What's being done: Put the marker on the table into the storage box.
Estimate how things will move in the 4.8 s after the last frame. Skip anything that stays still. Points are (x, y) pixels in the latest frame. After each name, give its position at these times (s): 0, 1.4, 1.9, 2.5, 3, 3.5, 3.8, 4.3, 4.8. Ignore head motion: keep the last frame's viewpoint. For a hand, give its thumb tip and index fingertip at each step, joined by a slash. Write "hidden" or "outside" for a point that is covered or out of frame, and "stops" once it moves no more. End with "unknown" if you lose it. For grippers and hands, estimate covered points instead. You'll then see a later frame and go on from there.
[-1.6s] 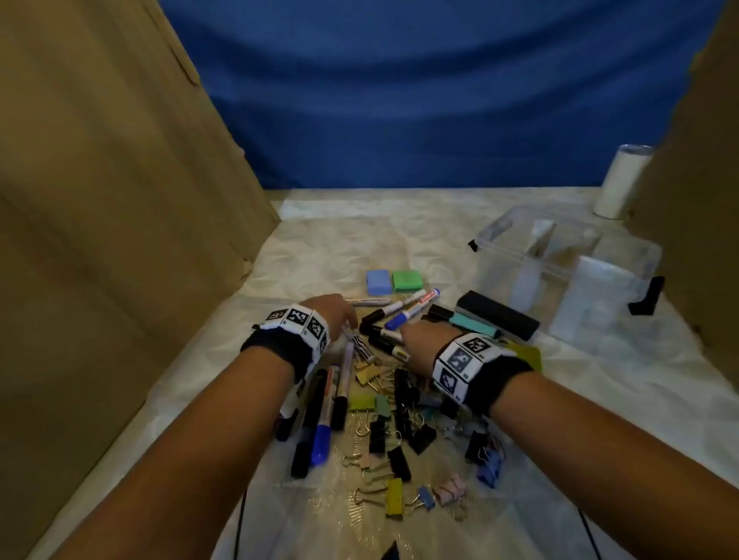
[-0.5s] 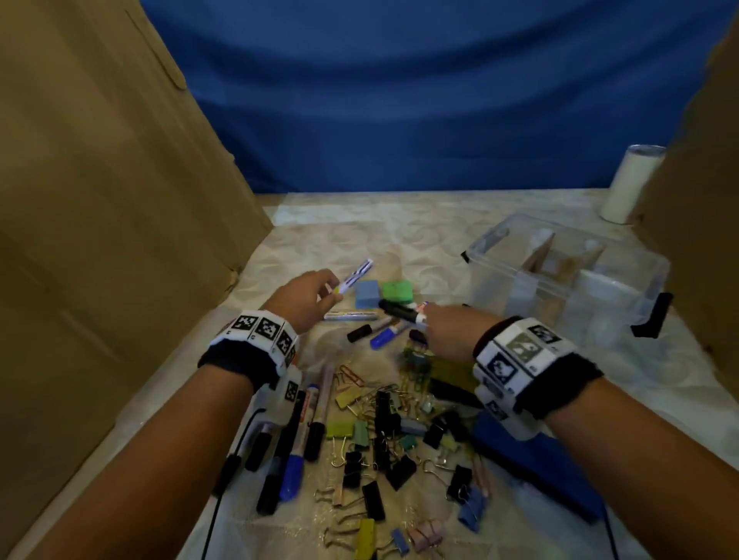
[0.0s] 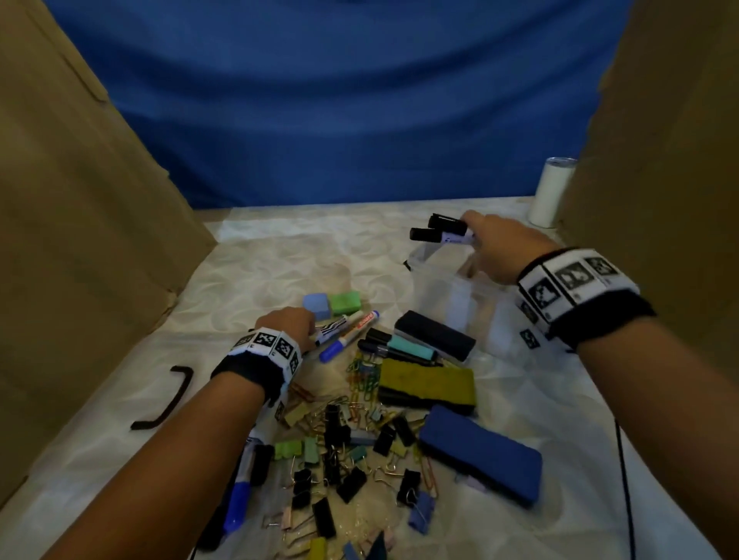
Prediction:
white marker with striped label: (329, 327) (392, 261) (458, 235) (459, 238) hidden hidden hidden hidden hidden
pair of black-capped markers: (445, 230) (436, 295) hidden hidden hidden hidden hidden hidden hidden
white marker with black cap: (339, 328) (417, 252) hidden hidden hidden hidden hidden hidden hidden
slim white marker: (308, 329) (308, 329) (308, 329) (308, 329) (308, 329) (308, 329) (311, 336) (358, 303) (350, 308)
black marker: (396, 354) (396, 354) (396, 354) (396, 354) (396, 354) (396, 354) (367, 335) (395, 233) (427, 260)
left hand: (312, 338)/(305, 340) (368, 284)/(359, 290) (448, 248)/(429, 247) (457, 252)/(441, 244) (355, 255)/(359, 256) (283, 329)/(296, 315) (284, 336)/(293, 325) (347, 309)/(343, 301) (347, 342)/(334, 338)
right hand: (475, 254)/(462, 233) (522, 276)/(543, 269) (519, 276)/(539, 266) (521, 278)/(535, 268) (513, 280)/(525, 267) (396, 344)/(400, 350) (373, 349)/(385, 341) (417, 246)/(405, 235) (452, 252)/(440, 258)

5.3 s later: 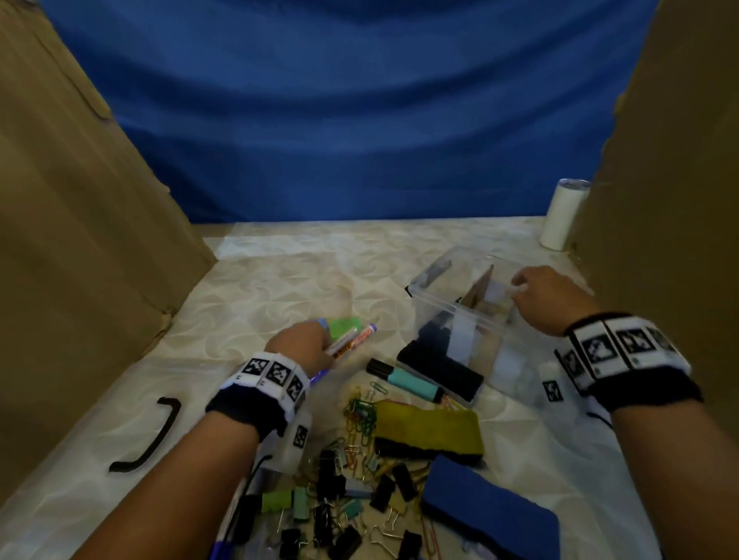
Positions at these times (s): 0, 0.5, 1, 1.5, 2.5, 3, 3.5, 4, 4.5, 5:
slim white marker: (342, 341) (453, 260) hidden hidden hidden hidden hidden hidden hidden hidden
white marker with blue cap: (352, 344) (464, 264) hidden hidden hidden hidden hidden hidden hidden hidden
teal highlighter: (406, 381) (406, 381) (406, 381) (378, 374) (435, 221) (449, 262) (462, 299) hidden hidden hidden
pale marker with black cap: (253, 488) (253, 488) (253, 488) (253, 488) (291, 371) (301, 349) (449, 273) hidden hidden hidden
blue and black marker pair: (226, 529) (226, 529) (226, 529) (226, 529) (226, 529) (226, 529) (226, 529) (226, 529) (226, 529) outside
pair of white markers with black caps: (175, 539) (175, 539) (175, 539) (175, 539) (175, 539) (175, 539) (175, 539) (175, 539) (175, 539) (154, 553)
left hand: (335, 361)/(324, 358) (445, 274)/(431, 272) (450, 262)/(439, 260) (277, 423)/(250, 424) (299, 342)/(286, 343) (305, 349)/(304, 340) (422, 285)/(444, 275) (456, 275)/(470, 264) (266, 350)/(276, 349) (199, 468)/(172, 472)
right hand: (515, 289)/(515, 288) (529, 311)/(552, 295) (523, 314)/(538, 294) (372, 357)/(368, 348) (433, 240)/(432, 213) (465, 280)/(449, 276) (531, 311)/(553, 297) (528, 313)/(545, 296) (477, 321)/(479, 286) (220, 518)/(189, 508)

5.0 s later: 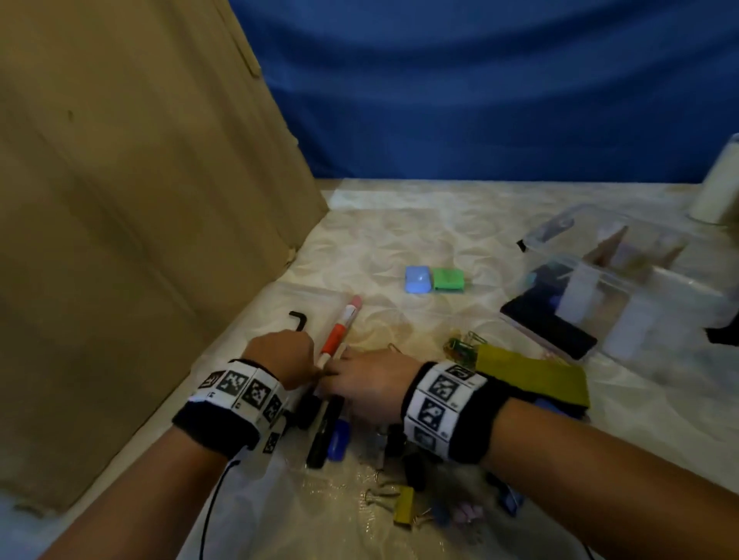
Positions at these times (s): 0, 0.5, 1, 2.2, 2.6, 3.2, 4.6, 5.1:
blue and black marker pair: (331, 430) (342, 407) (397, 310) (506, 323) (569, 201) (570, 220) hidden hidden
pair of white markers with black caps: (304, 406) (305, 420) (334, 391) (370, 309) (424, 290) (447, 285) (561, 205) (627, 194)
red marker: (339, 328) (339, 328) (339, 328) (347, 331) (395, 314) (421, 317) (540, 217) (586, 226)
left hand: (324, 365)/(303, 365) (330, 375)/(308, 376) (347, 363)/(331, 354) (358, 331)/(352, 315) (407, 305)/(388, 320) (434, 309)/(421, 323) (533, 230)/(515, 242) (600, 225)/(569, 230)
right hand: (345, 399)/(321, 388) (369, 399)/(329, 380) (419, 316)/(397, 306) (513, 320)/(483, 309) (595, 197)/(575, 200) (593, 223)/(577, 223) (669, 266)/(702, 247) (668, 264)/(697, 245)

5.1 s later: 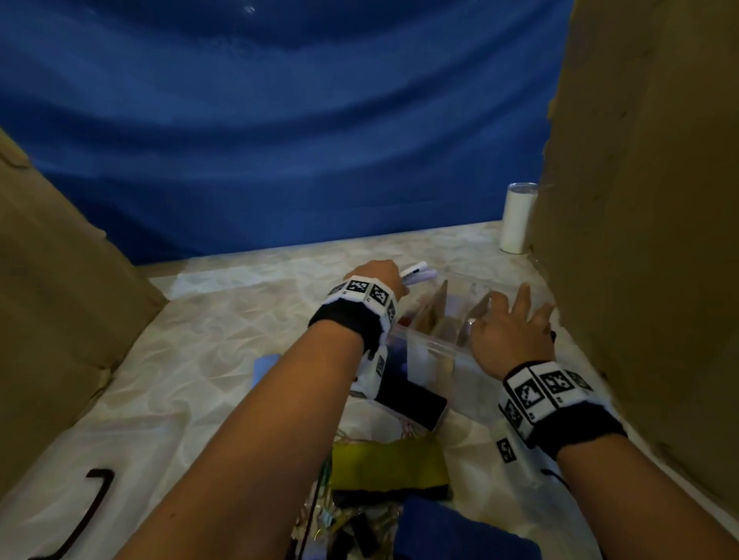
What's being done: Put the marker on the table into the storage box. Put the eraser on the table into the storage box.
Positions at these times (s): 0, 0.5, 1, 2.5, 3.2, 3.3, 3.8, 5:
pair of white markers with black caps: (415, 271) (350, 270) (386, 251) hidden hidden hidden hidden hidden
red marker: (423, 277) (390, 325) stops
yellow whiteboard eraser: (389, 471) (389, 471) (389, 471) (403, 468) (331, 420) (311, 414) (248, 379) (271, 395)
blue whiteboard eraser: (464, 533) (464, 533) (464, 533) (463, 544) (451, 438) (438, 425) (369, 424) (311, 426)
left hand: (418, 288)/(394, 297) (353, 286)/(344, 291) (397, 270)/(383, 279) (381, 480)/(384, 444) (336, 428)/(331, 382) (314, 415)/(310, 383) (238, 374)/(266, 378) (266, 396)/(296, 399)
right hand: (477, 316)/(495, 291) (469, 315)/(484, 288) (469, 317)/(484, 291) (413, 522)/(417, 480) (427, 434)/(439, 383) (424, 418)/(431, 377) (334, 454)/(342, 387) (283, 488)/(279, 393)

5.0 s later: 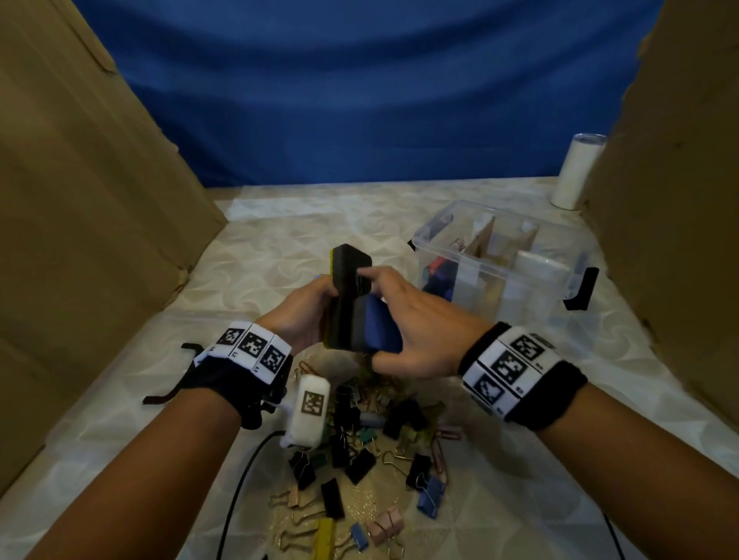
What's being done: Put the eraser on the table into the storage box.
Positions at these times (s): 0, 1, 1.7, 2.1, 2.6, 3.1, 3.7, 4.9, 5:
yellow whiteboard eraser: (345, 294) (332, 284) (340, 290) (331, 302) (319, 304) (309, 310) (305, 310) (354, 304) (356, 302)
blue whiteboard eraser: (378, 324) (434, 313) (373, 297) (359, 309) (349, 306) (337, 311) (329, 309) (364, 295) (365, 291)
black whiteboard eraser: (443, 317) (443, 317) (443, 317) (443, 317) (443, 317) (417, 306) (417, 312) (360, 265) (353, 259)
left hand: (343, 293)/(367, 299) (334, 280)/(334, 267) (351, 277)/(377, 278) (348, 285)/(370, 285) (334, 289)/(356, 282) (323, 292)/(339, 284) (323, 284)/(329, 284) (372, 250)/(335, 227) (378, 245)/(350, 234)
right hand: (366, 357)/(362, 286) (431, 281)/(425, 274) (389, 274)/(369, 265) (384, 277)/(375, 262) (384, 348)/(363, 322) (418, 334)/(407, 322) (423, 329)/(427, 295) (351, 338)/(364, 248) (368, 329)/(372, 249)

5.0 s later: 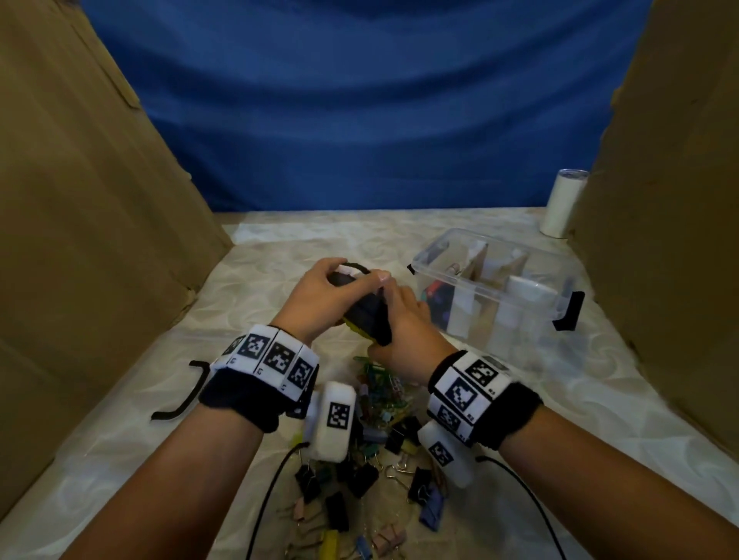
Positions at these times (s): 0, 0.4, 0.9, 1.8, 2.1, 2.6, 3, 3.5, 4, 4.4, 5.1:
yellow whiteboard eraser: (360, 321) (380, 295) (480, 238) (500, 271) (497, 273) hidden hidden hidden hidden hidden hidden
blue whiteboard eraser: (369, 311) (382, 280) (476, 229) (491, 265) (491, 268) (490, 274) (489, 278) (489, 284) (489, 284) (489, 284) hidden
black whiteboard eraser: (359, 281) (379, 254) (470, 216) (482, 255) (482, 259) (480, 267) (478, 273) (476, 281) (476, 281) (476, 281) hidden
small light blue eraser: hidden hidden (331, 307) (331, 307) (331, 307) (331, 307) (331, 307) (331, 307) (332, 307) (335, 297) (340, 274)
small green eraser: (360, 305) (360, 305) (360, 305) (360, 305) (360, 305) (360, 305) (360, 305) (360, 305) (358, 304) (352, 315) (417, 232)
left hand: (382, 268)/(356, 258) (381, 237)/(361, 243) (484, 246)/(449, 211) (503, 281)/(470, 258) (500, 282)/(474, 271) (486, 329)/(471, 304) (468, 320)/(463, 298) (413, 248)/(416, 220) (329, 314)/(326, 289) (328, 319)/(337, 310) (347, 286)/(349, 262)
right hand: (371, 346)/(376, 272) (400, 310)/(401, 251) (501, 242)/(476, 204) (500, 262)/(484, 242) (492, 276)/(481, 252) unknown

